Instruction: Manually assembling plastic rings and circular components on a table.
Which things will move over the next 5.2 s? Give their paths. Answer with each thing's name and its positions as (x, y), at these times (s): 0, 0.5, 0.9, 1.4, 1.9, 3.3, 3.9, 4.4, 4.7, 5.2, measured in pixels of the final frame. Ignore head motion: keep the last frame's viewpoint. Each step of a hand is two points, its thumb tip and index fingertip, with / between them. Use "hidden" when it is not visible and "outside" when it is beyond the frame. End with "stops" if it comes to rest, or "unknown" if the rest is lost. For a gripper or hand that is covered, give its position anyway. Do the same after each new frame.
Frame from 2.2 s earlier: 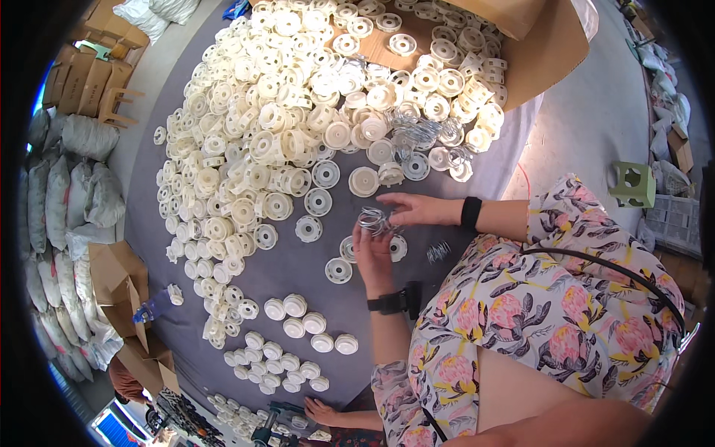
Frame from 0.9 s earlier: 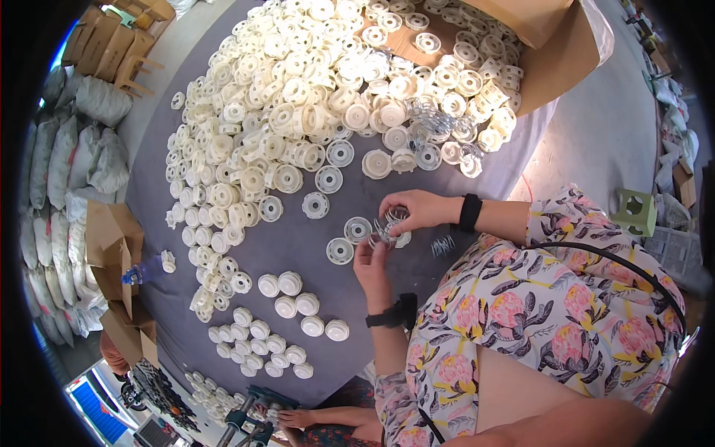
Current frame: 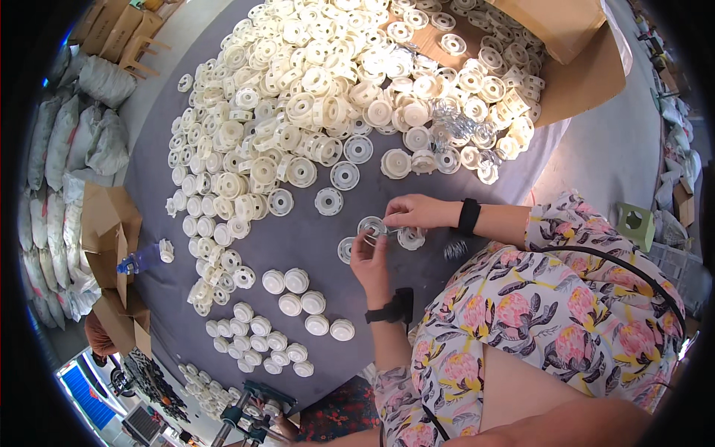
bunch of metal springs: (374, 229) (385, 204) (399, 167) (406, 175) (394, 209) (368, 226) (384, 222) (374, 224) (378, 226) (370, 216)
white plastic disc: (328, 201) (328, 201) (328, 201) (328, 194) (329, 216) (318, 232) stops
left hand: (381, 236)/(374, 229) (355, 210)/(378, 212) (362, 215)/(388, 238) (345, 189)/(319, 188) (341, 224)/(314, 209) (372, 232)/(352, 215) (391, 235)/(369, 220) (364, 234)/(351, 225) (357, 236)/(378, 231) (368, 237)/(381, 248)
right hand: (386, 220)/(391, 225) (382, 200)/(375, 200) (400, 181)/(381, 165) (402, 191)/(391, 169) (379, 191)/(375, 196) (370, 217)/(362, 222) (375, 216)/(373, 214) (387, 230)/(372, 213) (387, 220)/(370, 212) (377, 221)/(363, 220)

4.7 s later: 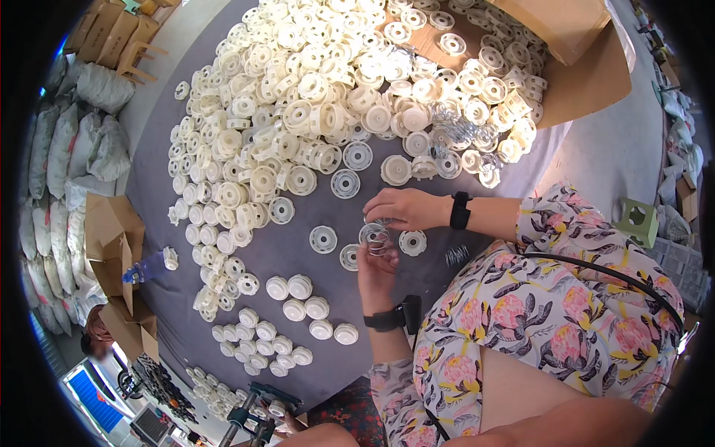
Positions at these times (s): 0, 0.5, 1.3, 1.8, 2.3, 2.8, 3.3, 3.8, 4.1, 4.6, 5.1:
bunch of metal springs: (380, 232) (371, 224) (363, 205) hidden hidden hidden hidden hidden hidden hidden hidden
bunch of metal springs: (456, 256) (456, 256) (456, 256) (456, 256) (454, 252) (438, 245) (419, 176) (402, 219) (412, 220) (420, 216) (422, 221)
white plastic disc: (280, 210) (280, 210) (280, 210) (348, 223) stops
left hand: (359, 243)/(379, 237) (370, 243)/(383, 253) (309, 223)/(287, 218) (355, 249)/(345, 242) (374, 250)/(359, 235) (437, 259)/(426, 241) (401, 250)/(405, 241) (389, 233)/(383, 219) (394, 234)/(394, 221) (360, 167)/(351, 157) (394, 159)/(384, 157)
right hand: (388, 226)/(371, 220) (378, 227)/(364, 227) (371, 216)/(357, 197) (356, 231)/(342, 213) (464, 252)/(456, 234) (446, 254)/(434, 239) (423, 194)/(417, 175) (401, 215)/(394, 218) (398, 212)/(396, 217) (403, 207)/(401, 212) (406, 217)/(406, 224)

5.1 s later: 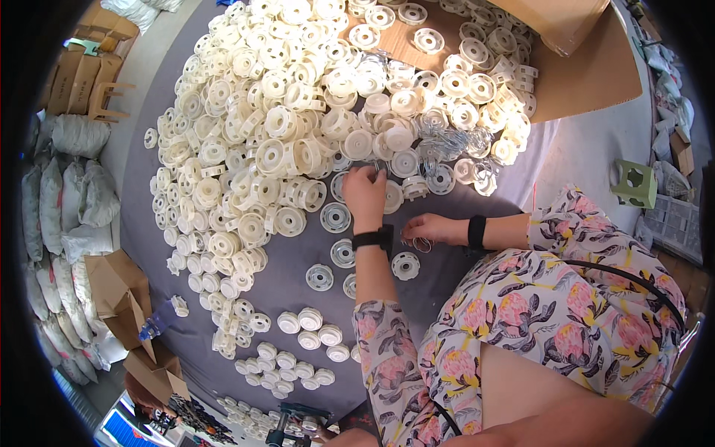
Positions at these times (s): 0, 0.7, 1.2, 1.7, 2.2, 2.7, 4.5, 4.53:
bunch of metal springs: (419, 241) (427, 234) (397, 253) (421, 287) (431, 255) (432, 250) (439, 230) (438, 231)
white plastic disc: (404, 266) (404, 266) (404, 274) (359, 260) (366, 227) hidden hidden hidden
left hand: (381, 178)/(370, 178) (367, 229)/(356, 222) (356, 261)/(351, 262) (389, 287)/(390, 287) (381, 238)/(365, 234) (381, 209)/(348, 180) (375, 217)/(354, 211) (374, 218)/(350, 214)
right hand: (402, 236)/(403, 242) (409, 226)/(408, 232) (418, 271)/(395, 261) (394, 279)/(399, 285) (407, 242)/(407, 244) (409, 240)/(408, 244) (419, 218)/(413, 222) (418, 220)/(411, 224)

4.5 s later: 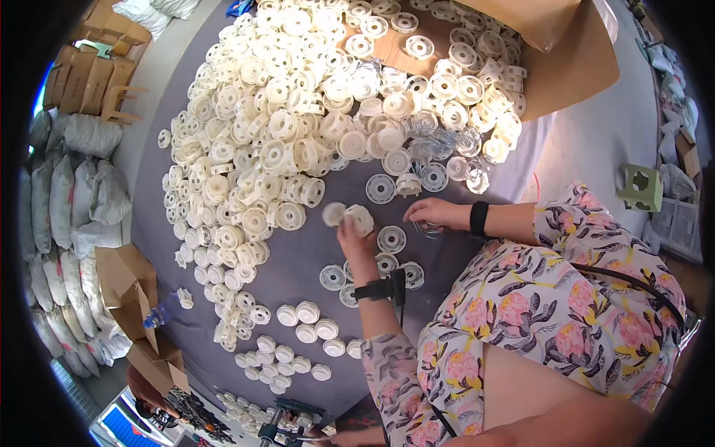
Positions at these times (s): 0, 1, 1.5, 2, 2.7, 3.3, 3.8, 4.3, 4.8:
bunch of metal springs: (428, 227) (411, 221) (371, 207) hidden hidden hidden hidden hidden hidden
white notched plastic cap: (357, 220) (327, 215) stops
left hand: (369, 216)/(347, 213) (381, 244)/(358, 232) (380, 204)/(360, 191) (386, 202)/(366, 189) (417, 199)/(400, 176) (425, 206)/(415, 183) (428, 213)/(419, 206) (434, 198)/(415, 181) (383, 216)/(364, 217)
right hand: (411, 218)/(405, 222) (397, 208)/(390, 213) (410, 202)/(401, 211) (423, 202)/(417, 210) (435, 200)/(429, 208) (438, 196)/(434, 194) (444, 190)/(435, 180) (454, 181)/(453, 169) (419, 204)/(416, 183)

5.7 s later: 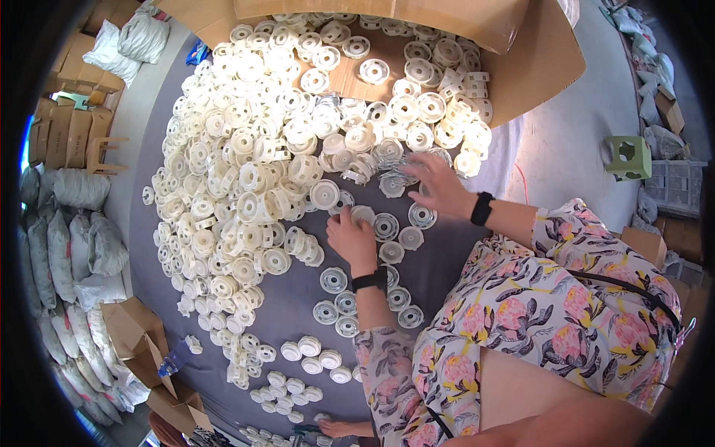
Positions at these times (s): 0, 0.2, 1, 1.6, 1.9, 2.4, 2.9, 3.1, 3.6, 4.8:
tangled clump of metal springs: (397, 169) (394, 169) (383, 241) (336, 271) (349, 262) (351, 262) (387, 276) (387, 280) (383, 272) (371, 266)
white plastic disc: (276, 260) (276, 260) (276, 260) (276, 260) (276, 260) (276, 260) (276, 260) (277, 268) (284, 285) (282, 289)
left hand: (360, 222)/(346, 205) (385, 211)/(369, 191) (386, 260)/(367, 241) (328, 290)/(322, 276) (343, 281)/(332, 269) (341, 282)/(335, 272) (281, 292)/(291, 284) (308, 273)/(292, 269) (321, 305)/(308, 298) (293, 286)/(274, 284)
right hand: (412, 197)/(400, 175) (407, 187)/(395, 155) (363, 230)/(360, 230) (344, 239)/(337, 236) (341, 274)/(333, 261) (346, 275)/(336, 262) (387, 290)/(360, 295) (389, 294)/(365, 292) (382, 288)/(362, 283) (343, 272)/(347, 271)

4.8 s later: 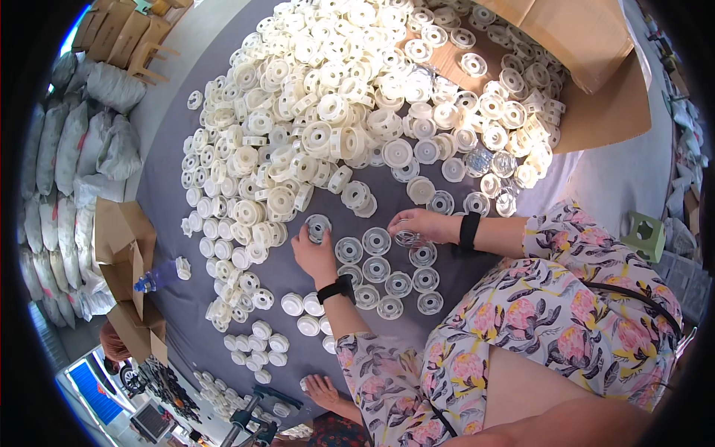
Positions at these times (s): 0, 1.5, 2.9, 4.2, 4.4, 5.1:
tangled clump of metal springs: (408, 236) (400, 242) (408, 234) (401, 234) (399, 222) (404, 229)
white plastic disc: (317, 228) (312, 262) stops
left hand: (328, 229)/(308, 221) (394, 251)/(379, 238) (343, 205)/(322, 187) (391, 230)/(382, 220) (400, 229)/(387, 213) (388, 231)/(407, 234)
right hand: (392, 226)/(392, 229) (388, 230)/(387, 229) (397, 220)/(395, 225) (402, 227)/(394, 225) (404, 220)/(395, 212) (401, 232)/(389, 217)

